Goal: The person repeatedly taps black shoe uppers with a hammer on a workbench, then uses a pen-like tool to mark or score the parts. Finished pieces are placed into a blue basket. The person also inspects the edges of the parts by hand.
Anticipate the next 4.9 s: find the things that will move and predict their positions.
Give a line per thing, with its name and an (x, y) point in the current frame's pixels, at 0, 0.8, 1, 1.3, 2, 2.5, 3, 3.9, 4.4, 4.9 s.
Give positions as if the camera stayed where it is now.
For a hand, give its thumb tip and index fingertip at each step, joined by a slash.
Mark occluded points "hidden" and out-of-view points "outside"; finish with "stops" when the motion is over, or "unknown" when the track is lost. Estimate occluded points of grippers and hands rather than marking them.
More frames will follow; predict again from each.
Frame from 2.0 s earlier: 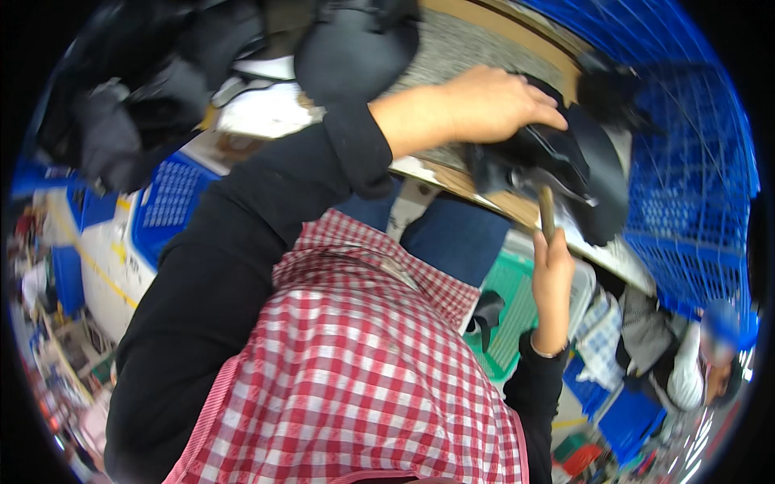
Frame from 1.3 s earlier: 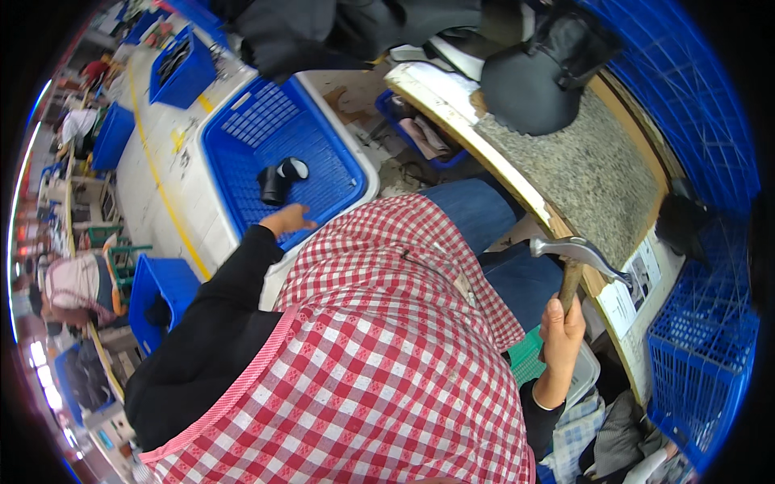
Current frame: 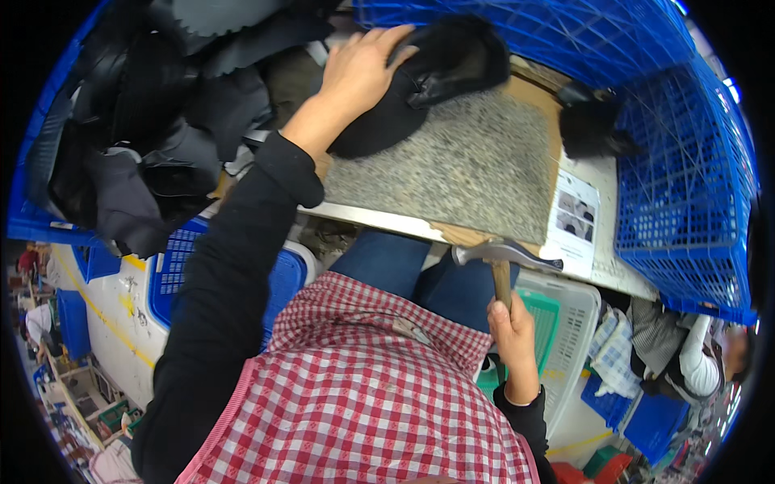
wooden-handled cobbler's hammer: (501, 271) (549, 192) (514, 192) (513, 191) (511, 199) (520, 218) (549, 211) (561, 205) (490, 255) (505, 290)
black shoe upper: (418, 79) (472, 163) (468, 162) (469, 160) (463, 146) (543, 174) (537, 172) (539, 174) (294, 263) (296, 270)
left hand: (401, 56)/(404, 38) (467, 156)/(476, 128) (468, 155)/(477, 125) (470, 155)/(478, 125) (483, 126)/(502, 108) (488, 169)/(532, 166) (535, 155)/(539, 145) (529, 151)/(537, 143) (228, 288)/(251, 258) (636, 125)/(610, 84)
right hand: (495, 299)/(494, 307) (537, 226)/(550, 237) (523, 222)/(538, 229) (523, 222)/(539, 228) (518, 250)/(534, 254) (522, 250)/(533, 258) (539, 243)/(552, 248) (549, 237)/(560, 245) (497, 287)/(509, 290) (504, 314)/(510, 318)

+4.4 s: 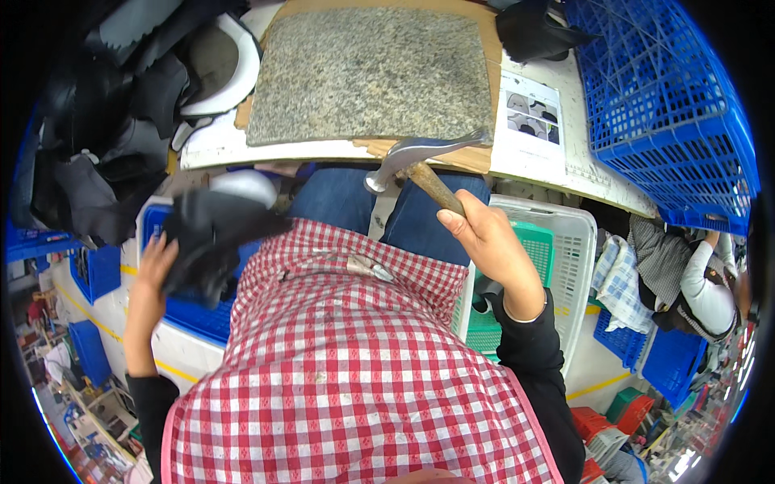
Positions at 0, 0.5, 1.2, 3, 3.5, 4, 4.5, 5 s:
wooden-handled cobbler's hammer: (424, 177) (459, 221) (443, 136) (488, 48) (451, 119) (474, 86) (421, 104) (424, 138)
black shoe upper: (218, 236) (223, 243) (229, 253) stops
black shoe upper: (536, 31) (549, 25) (403, 52) (386, 4) (388, 71) (385, 94) (383, 105) (271, 174)
left hand: (162, 277)/(176, 240) (578, 14)/outside (336, 67)/(389, 38) outside (385, 34)/outside (362, 87)/(366, 35) (364, 85)/(369, 31) (211, 203)/(201, 140)
right hand: (440, 213)/(460, 217) (461, 249)/(474, 255) (459, 173)/(480, 177) (490, 120)/(509, 121) (459, 154)/(478, 158) (477, 125)/(495, 131) (436, 135)/(456, 133) (435, 172)/(446, 171)

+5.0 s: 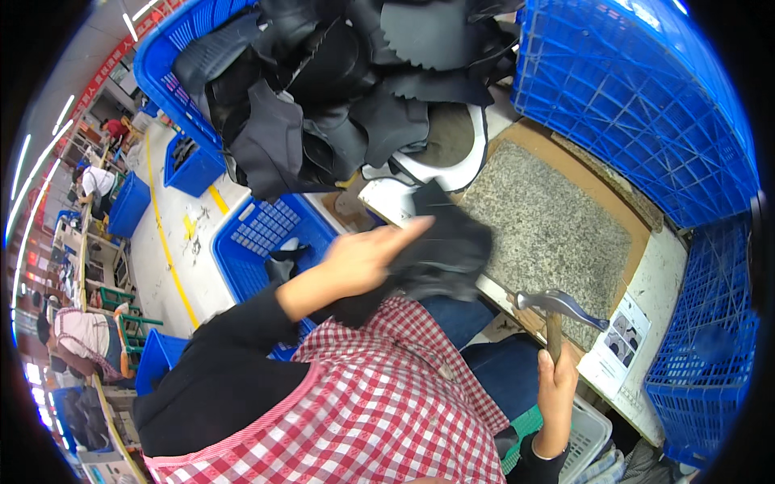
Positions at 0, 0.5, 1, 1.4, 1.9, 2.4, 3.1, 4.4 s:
wooden-handled cobbler's hammer: (553, 323) (544, 322) (564, 324) (584, 329) (598, 270) (587, 282) (572, 310) (603, 288)
black shoe upper: (426, 257) (337, 291) (337, 291) (337, 291) (337, 291) (337, 291) (337, 291) hidden
black shoe upper: hidden hidden hidden (596, 258) (588, 261) (593, 248) (536, 242) (534, 252)
left hand: (392, 260)/(425, 217) outside outside (578, 222)/(607, 234) (610, 241)/(611, 233) (567, 230)/(572, 198) (565, 243)/(609, 211) (543, 249)/(568, 216)
right hand: (545, 351)/(551, 352) (533, 349)/(540, 359) (549, 354)/(552, 362) (572, 358)/(576, 366) (580, 299)/(590, 309) (578, 307)/(586, 317) (569, 338)/(576, 349) (590, 311)/(597, 323)

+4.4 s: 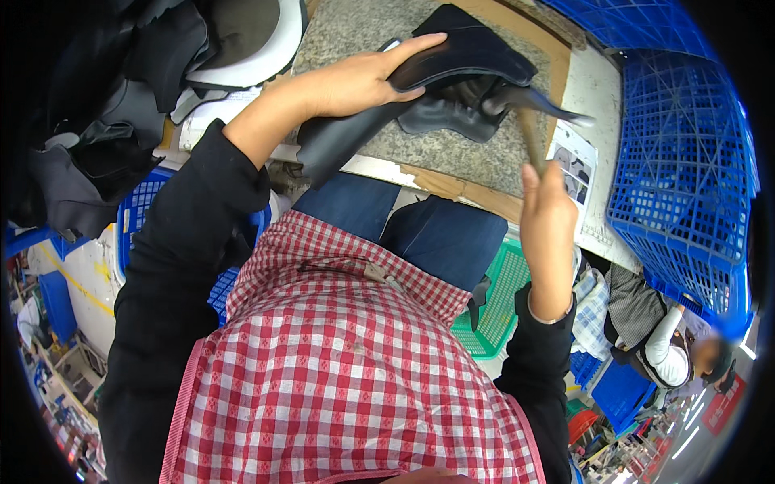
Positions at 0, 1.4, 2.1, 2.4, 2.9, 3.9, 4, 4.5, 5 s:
wooden-handled cobbler's hammer: (528, 123) (422, 212) (495, 180) (492, 129) (465, 110) (530, 134) (536, 141) (491, 139) (513, 143)
black shoe upper: (418, 94) (221, 251) (221, 251) (221, 251) (221, 251) (221, 251) (221, 251) hidden hidden
black shoe upper: hidden hidden (415, 90) (410, 83) (395, 95) (423, 70) (438, 74) (505, 94) (505, 118)
right hand: (518, 157)/(532, 168) (433, 244)/(453, 241) (493, 221)/(507, 231) (490, 169)/(509, 177) (465, 159)/(487, 162) (512, 211)/(527, 209) (521, 204)/(533, 207) (490, 182)/(508, 189) (495, 183)/(513, 189)

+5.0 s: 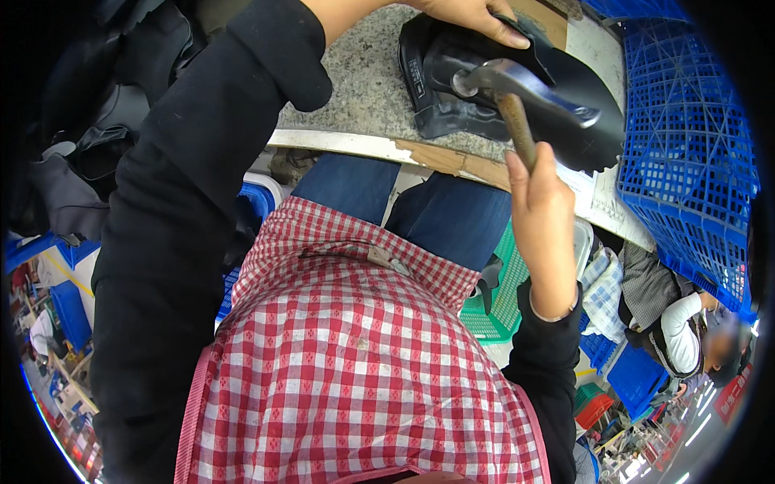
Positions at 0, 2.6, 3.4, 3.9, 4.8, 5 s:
wooden-handled cobbler's hammer: (512, 111) (517, 105) (500, 88) (581, 109) (483, 108) (474, 91)
black shoe upper: hidden (495, 58) (497, 44) outside (390, 66) (384, 68)
left hand: (523, 50)/(500, 40) (487, 34)/(498, 20) (456, 18)/outside unknown
right hand: (496, 153)/(517, 159) (507, 147)/(525, 155) (504, 124)/(521, 132) (552, 183)/(562, 179) (488, 149)/(508, 158) (473, 130)/(498, 139)

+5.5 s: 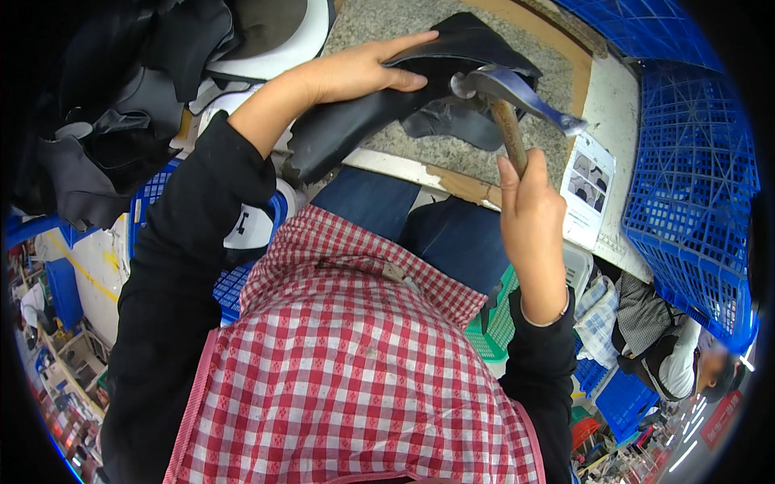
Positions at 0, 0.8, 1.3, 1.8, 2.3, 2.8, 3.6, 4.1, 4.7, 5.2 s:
wooden-handled cobbler's hammer: (504, 115) (441, 182) (462, 158) (480, 166) (513, 160) (534, 116) (502, 114) (508, 124) (574, 127) (503, 144)
black shoe upper: (414, 97) (412, 99) (193, 272) (193, 272) hidden hidden hidden hidden hidden hidden
black shoe upper: hidden hidden hidden hidden (520, 79) (513, 85) (513, 86) (520, 80) (491, 55) (470, 69)
left hand: (425, 88)/(437, 43) (407, 95)/(419, 40) (153, 9)/outside unknown
right hand: (491, 161)/(509, 165) (447, 217)/(464, 209) (458, 204)/(466, 216) (475, 208)/(479, 222) (509, 200)/(522, 203) (526, 151)/(543, 163) (509, 155)/(527, 161) (509, 161)/(527, 168) (555, 191)/(566, 193) (502, 182)/(518, 183)

